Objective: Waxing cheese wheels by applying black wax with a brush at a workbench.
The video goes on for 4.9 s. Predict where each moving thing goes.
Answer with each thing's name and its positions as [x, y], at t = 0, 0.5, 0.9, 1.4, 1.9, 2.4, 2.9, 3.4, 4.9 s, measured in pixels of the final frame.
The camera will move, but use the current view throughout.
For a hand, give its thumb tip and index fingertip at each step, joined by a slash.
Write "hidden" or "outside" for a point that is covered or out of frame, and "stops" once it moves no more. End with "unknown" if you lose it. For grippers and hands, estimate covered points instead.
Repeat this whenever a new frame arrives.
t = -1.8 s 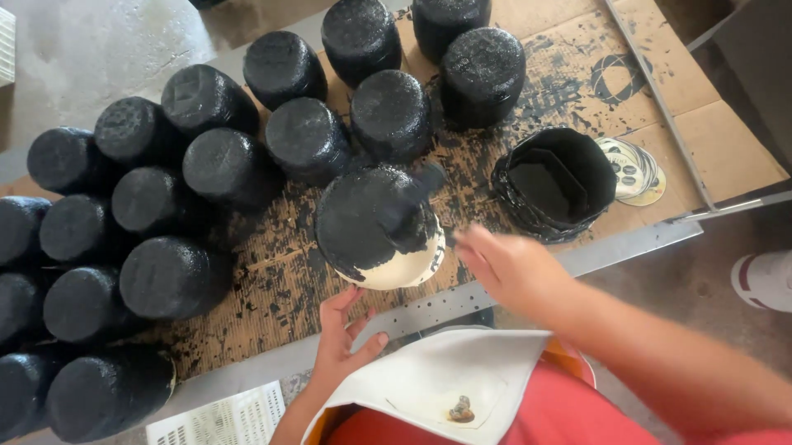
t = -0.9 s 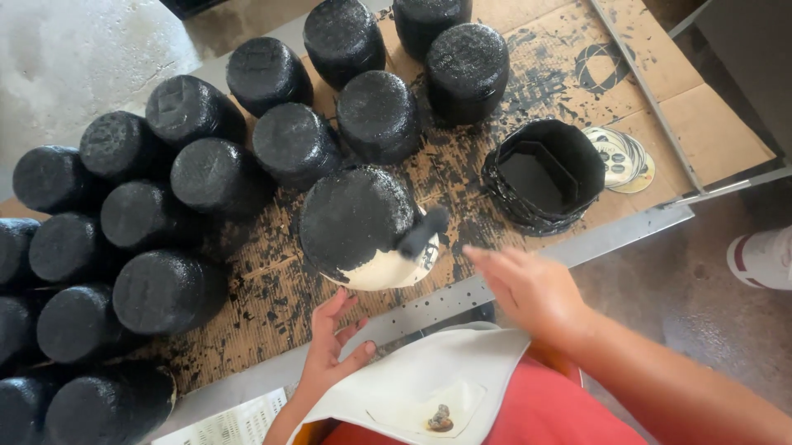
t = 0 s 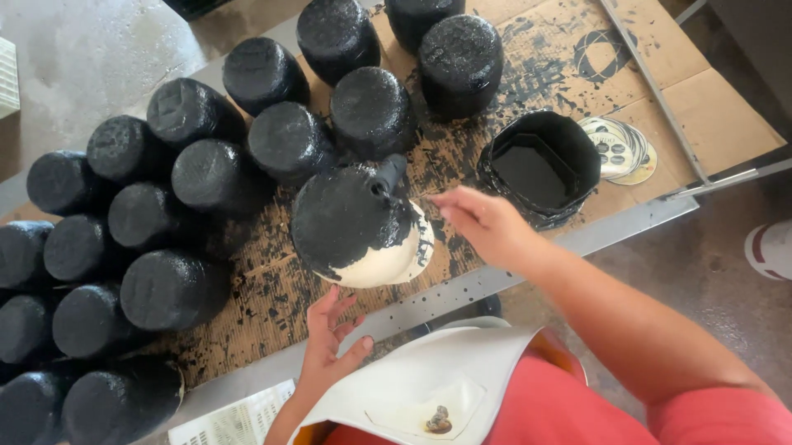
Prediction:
small black wax roller: [391, 180] [393, 171] [396, 179] [419, 208] [431, 221] [432, 221] [435, 236] [435, 192] [544, 165]
left hand: [365, 340]/[336, 291] [373, 338]/[336, 290] [376, 335]/[340, 292] [374, 331]/[339, 293] [377, 325]/[343, 289] [383, 323]/[344, 290] [384, 320]/[346, 289] [344, 294]/[332, 280] [376, 312]/[372, 303]
right hand: [447, 215]/[432, 206] [445, 197]/[431, 201] [455, 203]/[441, 209] [471, 231]/[456, 233] [478, 244]/[463, 251] [477, 240]/[459, 248] [481, 256]/[475, 264] [487, 225]/[471, 213] [583, 171]/[577, 169]

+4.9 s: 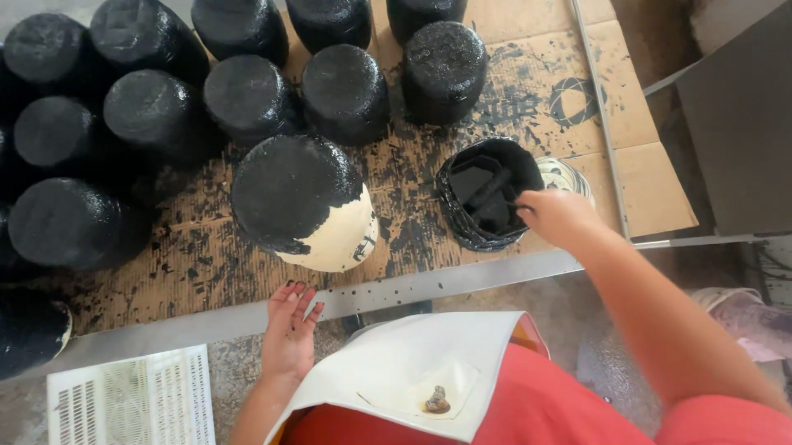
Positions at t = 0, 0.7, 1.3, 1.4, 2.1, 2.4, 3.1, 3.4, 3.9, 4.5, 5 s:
small black wax roller: [490, 193] [484, 188] [505, 175] [504, 175] [489, 189] [493, 193] [318, 251] [352, 234] [386, 196] [373, 238] [364, 204]
cheese wheel partly coated in black wax: [303, 201] [303, 201] [303, 201] [303, 201] [303, 201] [303, 201] [303, 201] [303, 201] [303, 201] [300, 201] [284, 204]
left hand: [291, 298]/[290, 288] [292, 308]/[291, 297] [299, 305]/[298, 294] [299, 307]/[297, 296] [299, 308]/[298, 298] [300, 307]/[295, 298] [284, 315]/[280, 305] [276, 320]/[274, 309] [255, 301]/[252, 289] [236, 150]/[289, 164] [199, 163]/[267, 169]
right hand: [522, 207]/[518, 204] [523, 200]/[517, 199] [547, 199]/[539, 205] [548, 197]/[540, 201] [534, 214]/[529, 217] [530, 226]/[529, 225] [383, 270]/[374, 258] [407, 264]/[400, 252] [412, 255]/[399, 257] [396, 288]/[383, 294] [387, 243]/[378, 254]

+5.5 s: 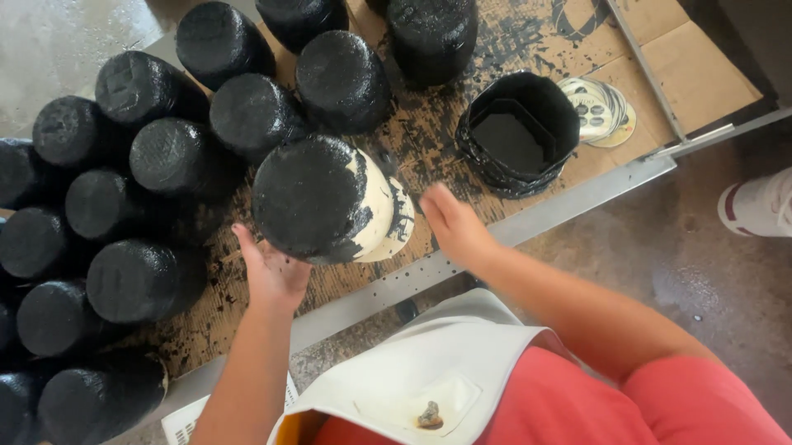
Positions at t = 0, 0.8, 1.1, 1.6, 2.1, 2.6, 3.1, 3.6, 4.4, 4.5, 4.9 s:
small black wax roller: [389, 166] [400, 185] [389, 163] [368, 143] [334, 125] [323, 129] [387, 166] [402, 197] [403, 186] [390, 171] [399, 189]
left hand: [236, 231]/[280, 212] [253, 249]/[295, 224] [260, 252]/[298, 230] [266, 262]/[293, 235] [265, 258]/[296, 229] [261, 258]/[297, 229] [259, 256]/[299, 230] [253, 245]/[292, 227] [239, 211]/[283, 186] [242, 221]/[281, 198] [248, 225]/[283, 204]
right hand: [428, 206]/[423, 206] [440, 217]/[439, 231] [430, 201]/[430, 211] [415, 170]/[413, 179] [393, 150]/[391, 163] [404, 140]/[401, 154] [439, 206]/[447, 205] [445, 235]/[452, 244] [432, 231]/[431, 237] [424, 208]/[422, 213] [430, 240]/[431, 239]

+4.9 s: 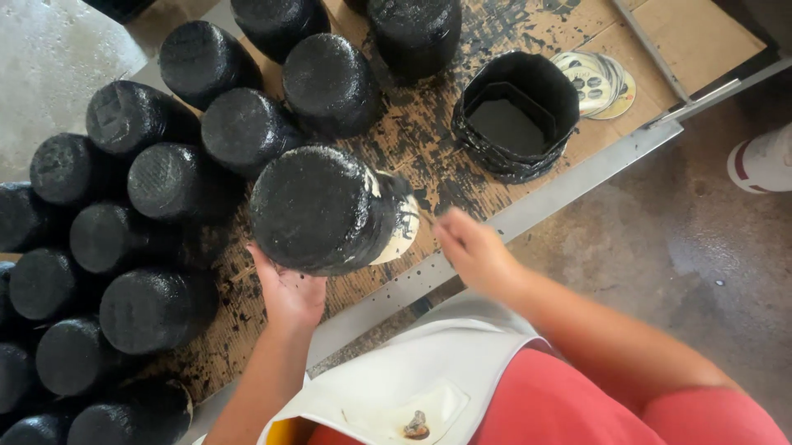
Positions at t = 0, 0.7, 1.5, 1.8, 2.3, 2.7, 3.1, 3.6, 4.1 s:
small black wax roller: [398, 189] [355, 140] [354, 142] [268, 155] [341, 142] [385, 163] [398, 205] [364, 194] [357, 261]
left hand: [250, 244]/[283, 218] [248, 254]/[284, 235] [255, 261]/[293, 240] [250, 267]/[287, 246] stops
right hand: [437, 237]/[437, 236] [411, 186]/[417, 186] [422, 142]/[423, 134] [325, 135]/[337, 133] [416, 162]/[431, 161] [438, 206]/[441, 199] [455, 249]/[451, 247] [419, 243]/[418, 236] [429, 274]/[416, 280]

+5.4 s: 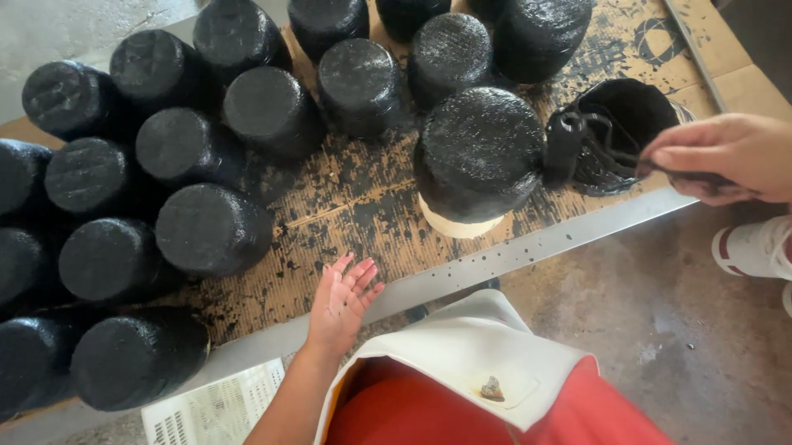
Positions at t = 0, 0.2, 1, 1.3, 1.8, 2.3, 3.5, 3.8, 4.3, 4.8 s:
small black wax roller: [566, 148] [511, 194] [432, 221] [497, 219] [525, 180] [521, 187] [552, 117] [561, 168] [565, 170] [555, 172]
left hand: [328, 268]/[349, 254] [329, 268]/[352, 255] [331, 256]/[355, 247] [332, 254]/[355, 248] [374, 236]/[384, 233] [398, 240]/[410, 236] [434, 273]/[444, 260] [432, 280]/[443, 266] [435, 282]/[444, 266] [441, 281]/[448, 265]
right hand: [658, 160]/[639, 180] [596, 197]/[583, 213] [473, 252]/[469, 240] [552, 250]/[547, 239] [566, 217]/[554, 212] [570, 205]/[561, 210] [608, 153]/[602, 150] [627, 185]/[620, 177] [636, 185]/[625, 178] [622, 189]/[612, 182]

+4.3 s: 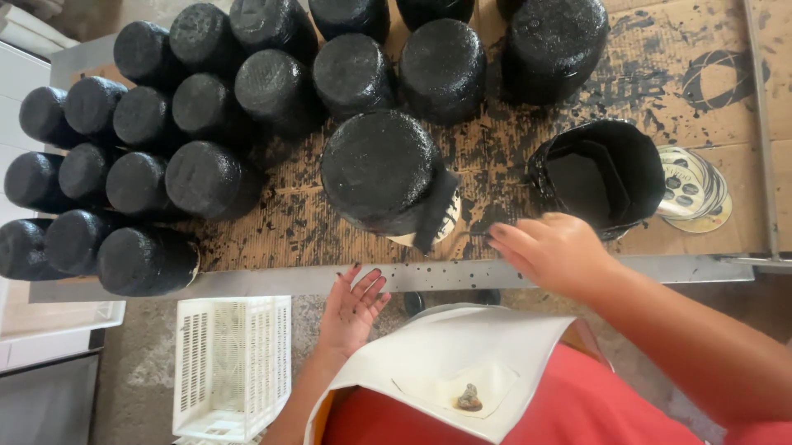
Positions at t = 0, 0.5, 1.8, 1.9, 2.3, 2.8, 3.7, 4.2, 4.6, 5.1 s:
small black wax roller: [436, 211] [422, 211] [387, 215] [394, 214] [382, 229] [452, 158] [489, 122] [597, 133] [666, 147] [596, 228]
left hand: [336, 278]/[358, 267] [340, 279]/[362, 267] [346, 282]/[366, 271] [343, 283]/[364, 272] [343, 285]/[364, 275] [340, 285]/[360, 278] [465, 376]/[457, 375] [665, 374]/[679, 353] [695, 328]/[681, 291] [282, 216]/[254, 173]
right hand: [499, 245]/[496, 235] [482, 245]/[481, 236] [453, 234]/[444, 248] [464, 226]/[453, 240] [450, 241]/[441, 244] [502, 189]/[498, 192] [523, 169]/[515, 175] [626, 182]/[614, 190] [679, 220]/[674, 210] [598, 275]/[593, 277]

